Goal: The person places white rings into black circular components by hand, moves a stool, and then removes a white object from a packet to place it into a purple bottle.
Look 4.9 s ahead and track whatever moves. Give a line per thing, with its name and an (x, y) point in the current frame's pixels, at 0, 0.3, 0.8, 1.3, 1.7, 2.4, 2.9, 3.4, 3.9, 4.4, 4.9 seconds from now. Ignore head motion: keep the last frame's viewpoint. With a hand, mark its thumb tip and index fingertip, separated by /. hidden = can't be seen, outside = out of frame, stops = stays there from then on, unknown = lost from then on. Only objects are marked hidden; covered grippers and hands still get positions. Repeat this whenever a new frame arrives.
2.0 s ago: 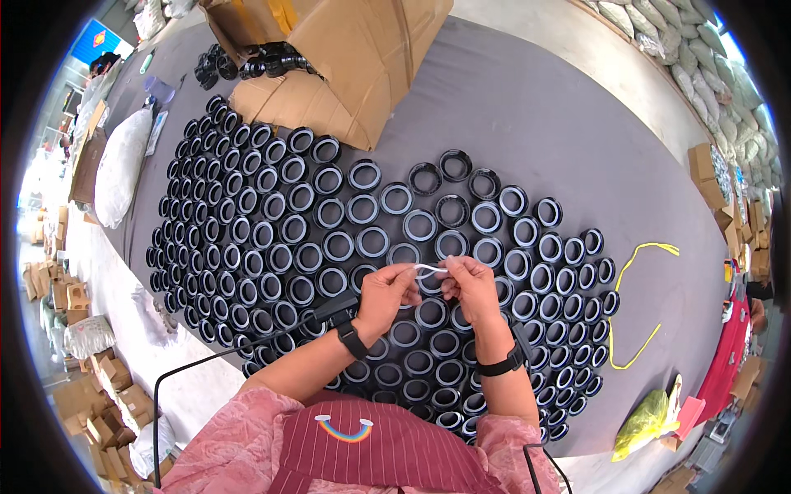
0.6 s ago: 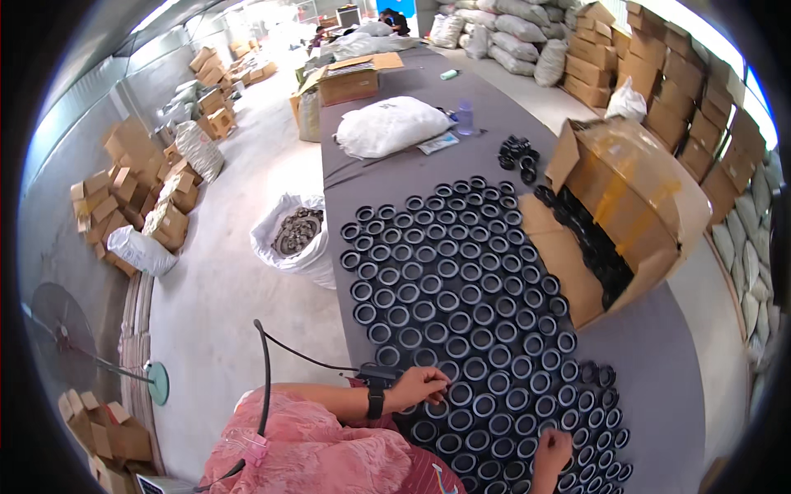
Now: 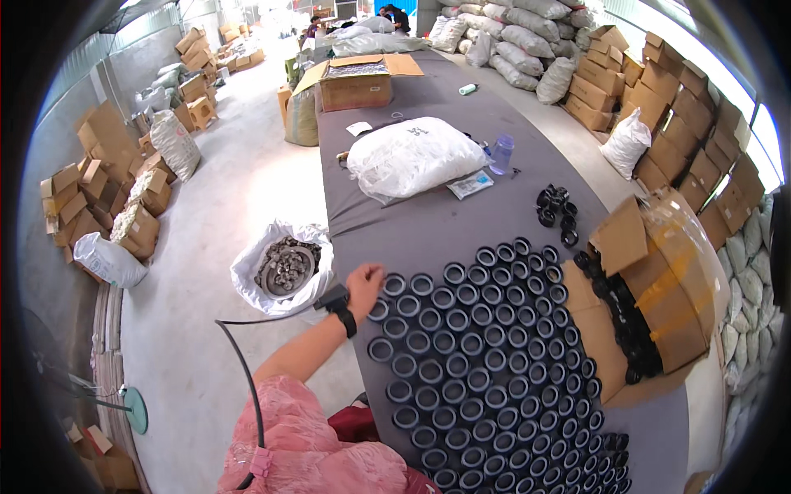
bunch of white plastic rings: hidden hidden hidden hidden hidden hidden (456, 246) (565, 493) (547, 482) (552, 469) (571, 469)
white plastic ring: hidden hidden hidden hidden hidden hidden hidden outside (615, 473) (614, 454) (620, 456)
left hand: (380, 272)/(382, 269) (367, 189)/(366, 186) (385, 173)/(389, 172) (376, 177)/(379, 177) (372, 175)/(373, 174) (370, 168)/(371, 161) (454, 243)/(457, 240) (573, 492)/(577, 488) (555, 480)/(553, 478) (560, 464)/(557, 464) (581, 462)/(576, 466)
right hand: outside outside (500, 489)/outside (478, 478)/(482, 481) (463, 476)/(466, 479) (471, 481)/(474, 485) (504, 460)/(507, 460) outside (615, 482)/(614, 480) (617, 462)/(616, 461) (587, 468)/(587, 464)

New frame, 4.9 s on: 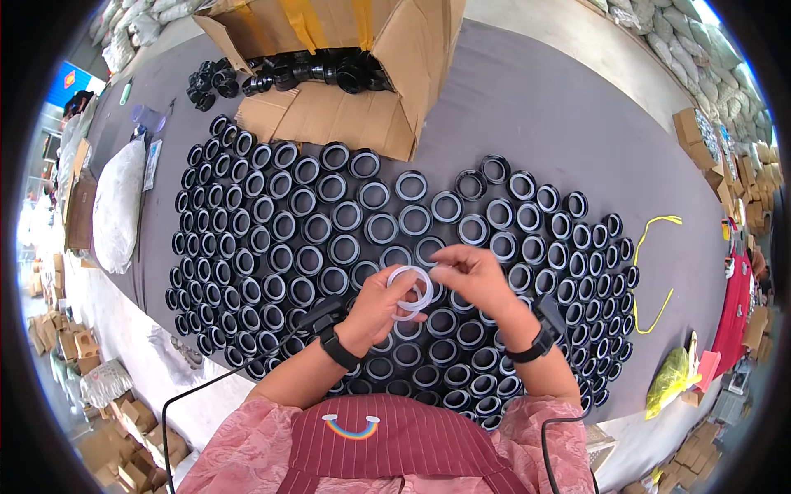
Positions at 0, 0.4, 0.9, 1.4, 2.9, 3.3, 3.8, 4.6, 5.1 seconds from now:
bunch of white plastic rings: (409, 290) (411, 296) (403, 300) (407, 289) (372, 311) (364, 363) (339, 419) (188, 320) hidden
white plastic ring: hidden (458, 232) (495, 170) (494, 170) (494, 170) (494, 170) (494, 170) hidden hidden
left hand: (411, 273)/(421, 277) (418, 288)/(423, 285) (396, 284)/(411, 286) (399, 274)/(414, 273) (370, 290)/(378, 283) (363, 344)/(370, 338) (334, 408)/(341, 397) (177, 329)/(179, 326) (181, 318)/(181, 315)
right hand: (440, 266)/(439, 259) (475, 230)/(473, 233) (507, 171)/(505, 171) (452, 224)/(454, 222) (464, 207)/(474, 206) (390, 392)/(394, 385) (363, 444)/(362, 433) (362, 392)/(366, 383) (357, 380)/(364, 376)

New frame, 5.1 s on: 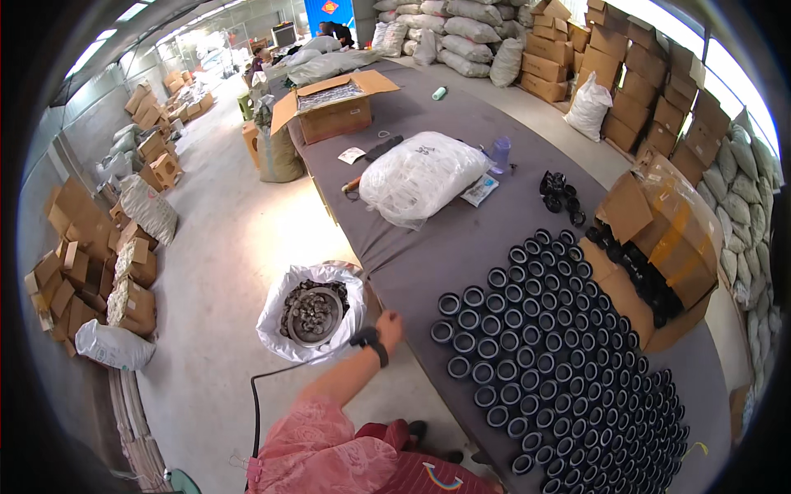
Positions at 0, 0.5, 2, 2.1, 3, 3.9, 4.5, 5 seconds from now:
stool with orange and red cushion: hidden hidden outside outside (398, 490) (376, 427) (378, 426) hidden
left hand: (404, 316)/(403, 313) (443, 394)/(442, 392) (379, 442)/(384, 443) (386, 449)/(392, 450) (404, 447)/(397, 457) (304, 412)/(302, 409) (346, 414)/(362, 410) (412, 385)/(417, 376)
right hand: (494, 472)/(495, 473) outside outside outside outside (405, 434)/(421, 438) (415, 430)/(423, 428) (442, 428)/(445, 426)

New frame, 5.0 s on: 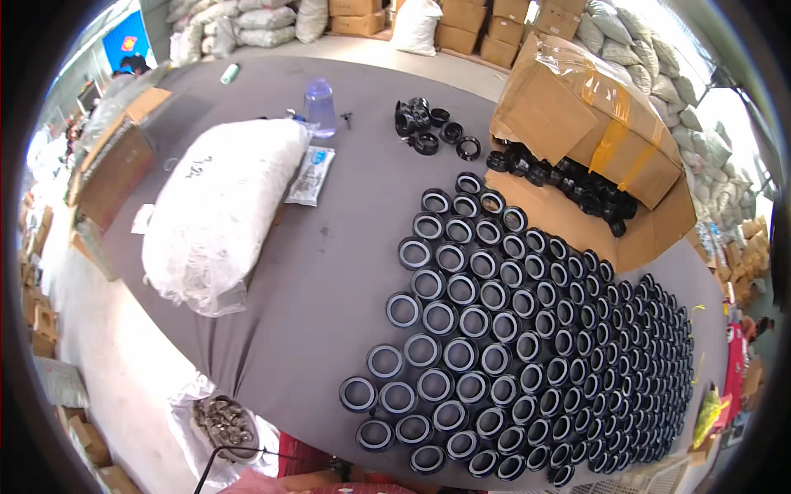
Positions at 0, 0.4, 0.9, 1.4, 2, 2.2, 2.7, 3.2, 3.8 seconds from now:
white and blue ice pop packet: (310, 175) (310, 175) (310, 175) (310, 175) (310, 175) (310, 175) (316, 204) (310, 250) (311, 295)
left hand: (378, 452)/(375, 438) (372, 447)/(371, 433) (357, 455)/(360, 444) (310, 309)/(316, 309) (312, 186)/(308, 182) (320, 191)/(314, 188) (318, 211)/(310, 213) (303, 260)/(309, 263) (318, 303)/(322, 301)
right hand: (446, 475)/(446, 468) (458, 470)/(454, 463) outside/(448, 488) outside (496, 475)/(496, 458) (491, 473)/(493, 456) (501, 475)/(505, 452) (411, 490)/(413, 457) (378, 493)/(374, 466)

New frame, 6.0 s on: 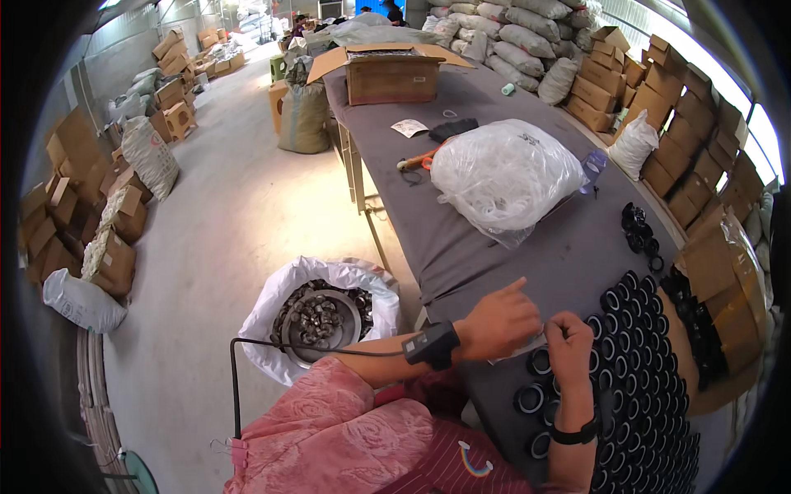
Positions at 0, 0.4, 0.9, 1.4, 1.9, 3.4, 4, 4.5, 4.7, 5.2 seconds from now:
white and blue ice pop packet: (522, 348) (513, 332) (488, 331) (485, 335) (470, 295) (514, 428) (588, 431) (550, 427) (553, 421) (533, 426)
left hand: (524, 329)/(529, 325) (501, 296)/(504, 296) (498, 312)/(504, 302) (494, 297)/(494, 298) (444, 239)/(450, 243) (454, 420)/(483, 406) (461, 430)/(494, 451) (467, 432)/(498, 424) (473, 430)/(502, 416) (476, 422)/(507, 395)
right hand: (549, 328)/(548, 329) (534, 317)/(528, 323) (517, 313)/(514, 319) (507, 332)/(512, 328) (505, 371)/(512, 374) (516, 426)/(527, 405) (542, 468)/(536, 450) (534, 440)/(545, 413) (537, 428)/(548, 402) (516, 425)/(526, 402)

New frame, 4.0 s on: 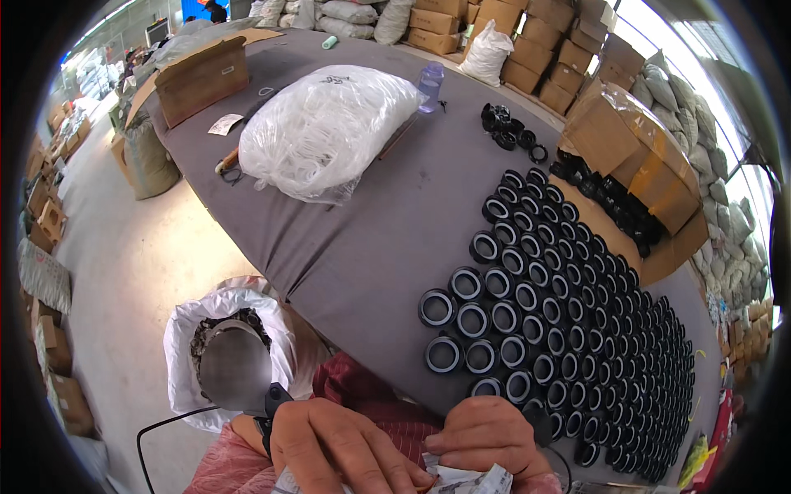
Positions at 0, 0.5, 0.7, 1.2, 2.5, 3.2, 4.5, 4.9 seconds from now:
white and blue ice pop packet: (451, 479) (393, 474) (392, 465) (379, 463) (471, 317) (604, 330) (597, 348) (580, 363)
purple translucent bottle: (429, 88) (429, 88) (429, 88) (429, 88) (429, 88) (437, 80) (471, 92) (493, 168)
left hand: (286, 488)/outside (309, 480)/(327, 474) (313, 478)/(321, 466) (310, 469)/(308, 443) (443, 363)/(444, 310) (449, 92)/(421, 63) (485, 93)/(475, 69) (518, 187)/(512, 119)
right hand: (458, 478)/(439, 457) (439, 438)/(432, 408) (432, 427)/(428, 396) (410, 426)/(407, 396) (468, 336)/(458, 326) (598, 354)/(597, 348) (585, 371)/(584, 363) (570, 386)/(572, 372)

